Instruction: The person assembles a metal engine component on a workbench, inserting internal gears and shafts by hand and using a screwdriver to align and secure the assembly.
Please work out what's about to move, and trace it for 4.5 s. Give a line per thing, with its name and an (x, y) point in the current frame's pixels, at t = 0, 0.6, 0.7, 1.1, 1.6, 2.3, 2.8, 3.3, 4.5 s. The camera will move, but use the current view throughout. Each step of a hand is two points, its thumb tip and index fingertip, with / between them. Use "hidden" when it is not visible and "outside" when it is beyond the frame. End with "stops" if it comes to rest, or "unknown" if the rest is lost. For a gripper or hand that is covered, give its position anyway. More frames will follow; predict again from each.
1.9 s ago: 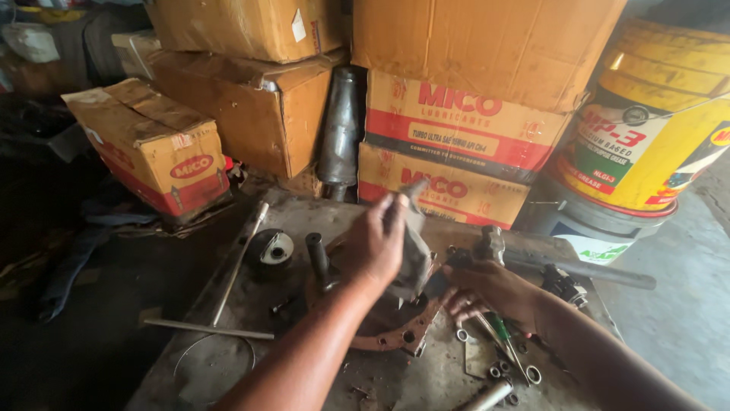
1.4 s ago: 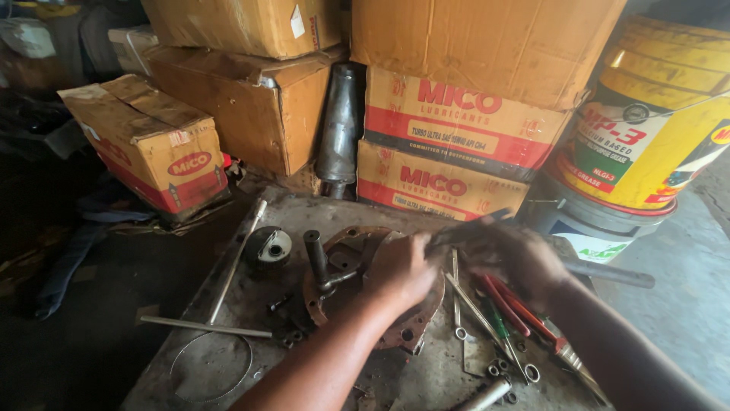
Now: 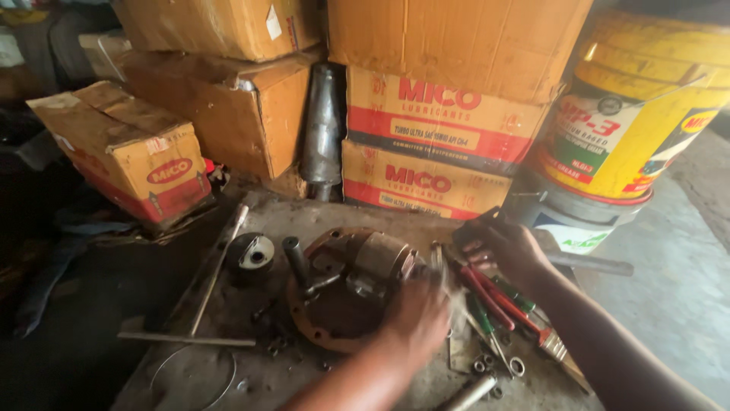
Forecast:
grey metal pump housing with shaft: (438, 288) (429, 277) (432, 280) (427, 281) (424, 280) (430, 279) (390, 298) (317, 263) (319, 263)
dark flat metal scraper: (470, 234) (463, 238) (463, 241) (454, 247) (450, 253) (454, 255) (460, 244) (433, 275) (436, 284)
left hand: (439, 318)/(430, 310) (440, 330)/(448, 280) (449, 352)/(437, 295) (437, 367)/(430, 311) (437, 343)/(433, 312) (434, 331)/(432, 294) (396, 248)/(376, 261) (322, 204)/(307, 211) (323, 222)/(310, 226)
right hand: (478, 224)/(466, 232) (470, 234)/(462, 234) (471, 234)/(462, 237) (461, 238)/(451, 246) (462, 246)/(450, 250) (466, 244)/(457, 252) (467, 238)/(459, 242) (426, 293)/(431, 282) (431, 296)/(430, 289)

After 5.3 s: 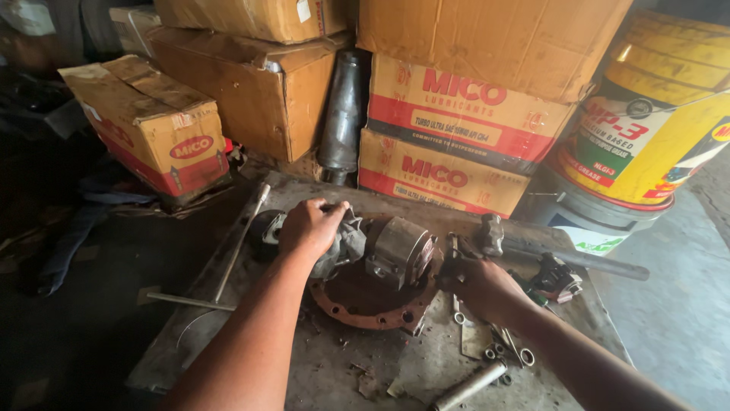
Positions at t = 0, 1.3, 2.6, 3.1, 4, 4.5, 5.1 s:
grey metal pump housing with shaft: (341, 244) (341, 242) (390, 330) (392, 334) stops
dark flat metal scraper: (452, 271) (452, 273) (447, 266) (458, 263) (442, 283) (449, 276) (459, 262)
left hand: (346, 205)/(323, 204) (346, 203)/(332, 208) (403, 295)/(396, 293) (426, 309)/(422, 282) (415, 301)/(406, 298) (416, 304)/(411, 305) (414, 301)/(408, 306)
right hand: (446, 285)/(447, 279) (453, 272)/(447, 273) (446, 273)/(441, 268) (458, 275)/(452, 275) (438, 292)/(430, 293) (444, 288)/(439, 283) (454, 280)/(455, 275)

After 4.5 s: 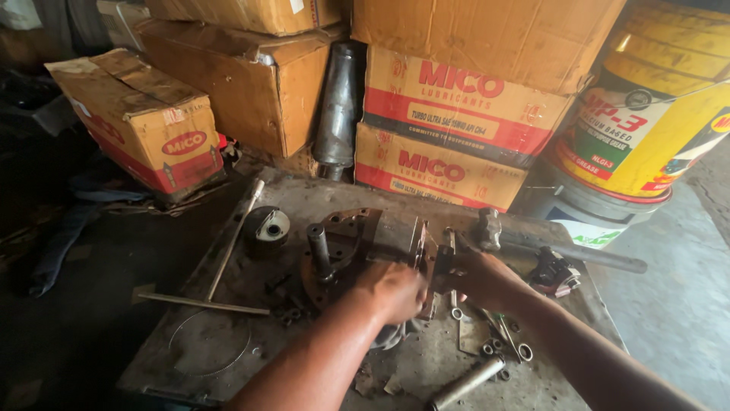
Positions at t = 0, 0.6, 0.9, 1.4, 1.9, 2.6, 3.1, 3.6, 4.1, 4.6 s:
grey metal pump housing with shaft: (389, 332) (389, 332) (392, 325) (411, 335) (384, 334) (372, 332) (385, 328) stops
dark flat metal scraper: (445, 271) (455, 256) (455, 254) (462, 252) (488, 290) hidden hidden hidden hidden hidden
green-handled screwdriver: (495, 312) (495, 312) (495, 312) (495, 312) hidden hidden (457, 235) (433, 264) (444, 264) (448, 248)
left hand: (412, 298)/(407, 300) (410, 296)/(404, 300) (433, 266)/(433, 261) (418, 309)/(413, 308) (391, 292)/(386, 293) (387, 290)/(385, 288) (404, 297)/(400, 293) (404, 293)/(401, 298) (402, 293)/(397, 296) (408, 294)/(406, 292)
right hand: (440, 282)/(435, 278) (450, 275)/(451, 269) (450, 269)/(447, 263) (459, 269)/(452, 258) (489, 296)/(495, 293) (483, 305)/(492, 295) (456, 264)/(449, 253) (432, 284)/(421, 267) (436, 288)/(435, 284) (436, 268)/(437, 271)

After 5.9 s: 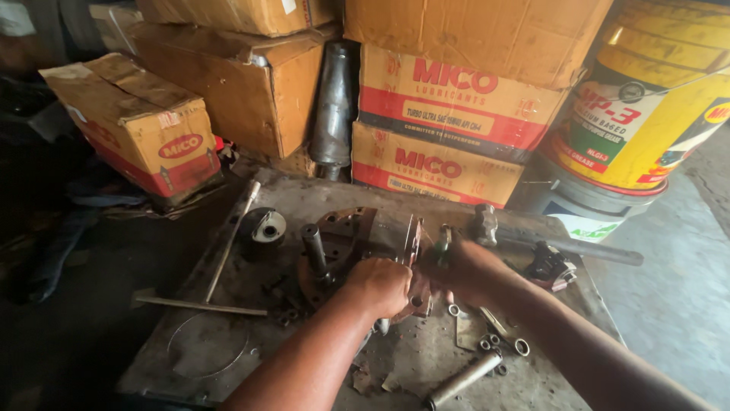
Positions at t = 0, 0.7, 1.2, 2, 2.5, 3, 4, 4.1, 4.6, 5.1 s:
grey metal pump housing with shaft: (378, 328) (374, 330) (392, 331) (386, 340) (384, 334) (386, 336) (392, 339) (392, 339) (387, 337) hidden
green-handled screwdriver: (444, 243) (436, 259) (479, 217) (457, 228) (450, 227) (477, 217) (474, 238) (476, 239) (463, 257) (461, 231)
left hand: (401, 288)/(397, 293) (412, 292)/(403, 299) (423, 328)/(403, 317) (418, 307)/(415, 304) (412, 298)/(410, 294) (426, 277)/(425, 271) (420, 289)/(422, 283) (416, 293)/(415, 290) (411, 295)/(411, 292) (421, 296)/(420, 284)
right hand: (423, 267)/(424, 280) (430, 276)/(426, 280) (470, 240)/(458, 242) (451, 253)/(439, 253) (442, 255)/(432, 249) (465, 238)/(459, 242) (452, 263)/(450, 256) (453, 266)/(445, 259) (449, 279)/(439, 271) (446, 246)/(451, 260)

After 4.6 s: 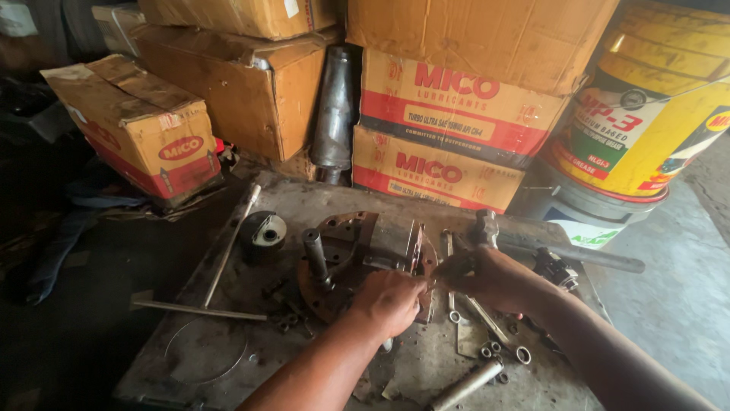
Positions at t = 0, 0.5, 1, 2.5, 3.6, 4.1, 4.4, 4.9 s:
grey metal pump housing with shaft: (387, 342) hidden hidden hidden hidden hidden (389, 343) (357, 314)
green-handled screwdriver: (463, 261) (461, 236) (458, 240) (459, 242) (452, 236) stops
left hand: (411, 300)/(410, 297) (420, 301)/(420, 288) (416, 305)/(411, 293) (420, 293)/(410, 304) (437, 311)/(423, 290) (437, 319)/(416, 309) (434, 322)/(417, 311) (439, 313)/(426, 284)
right hand: (449, 283)/(439, 275) (446, 250)/(451, 265) (441, 258)/(446, 267) (438, 268)/(447, 266) (439, 268)/(446, 264) (442, 266)/(446, 268) (442, 271)/(437, 271) (440, 270)/(431, 275)

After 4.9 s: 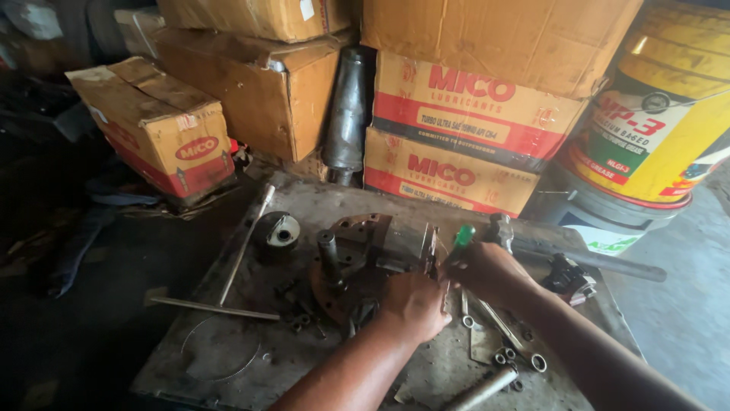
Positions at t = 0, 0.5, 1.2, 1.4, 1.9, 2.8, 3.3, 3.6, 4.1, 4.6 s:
left hand: (449, 316)/(436, 287) (448, 317)/(440, 288) (448, 316)/(429, 301) (448, 313)/(428, 302) (447, 308)/(437, 279) (450, 310)/(432, 290) (451, 309)/(447, 269) (448, 312)/(429, 298) (447, 312)/(439, 265) (448, 312)/(426, 295)
right hand: (451, 272)/(441, 278) (449, 268)/(443, 271) (452, 264)/(459, 258) (452, 268)/(448, 264) (450, 260)/(448, 256) (454, 267)/(452, 272) (450, 254)/(444, 259) (452, 254)/(448, 257) (445, 255)/(442, 263) (447, 256)/(442, 263)

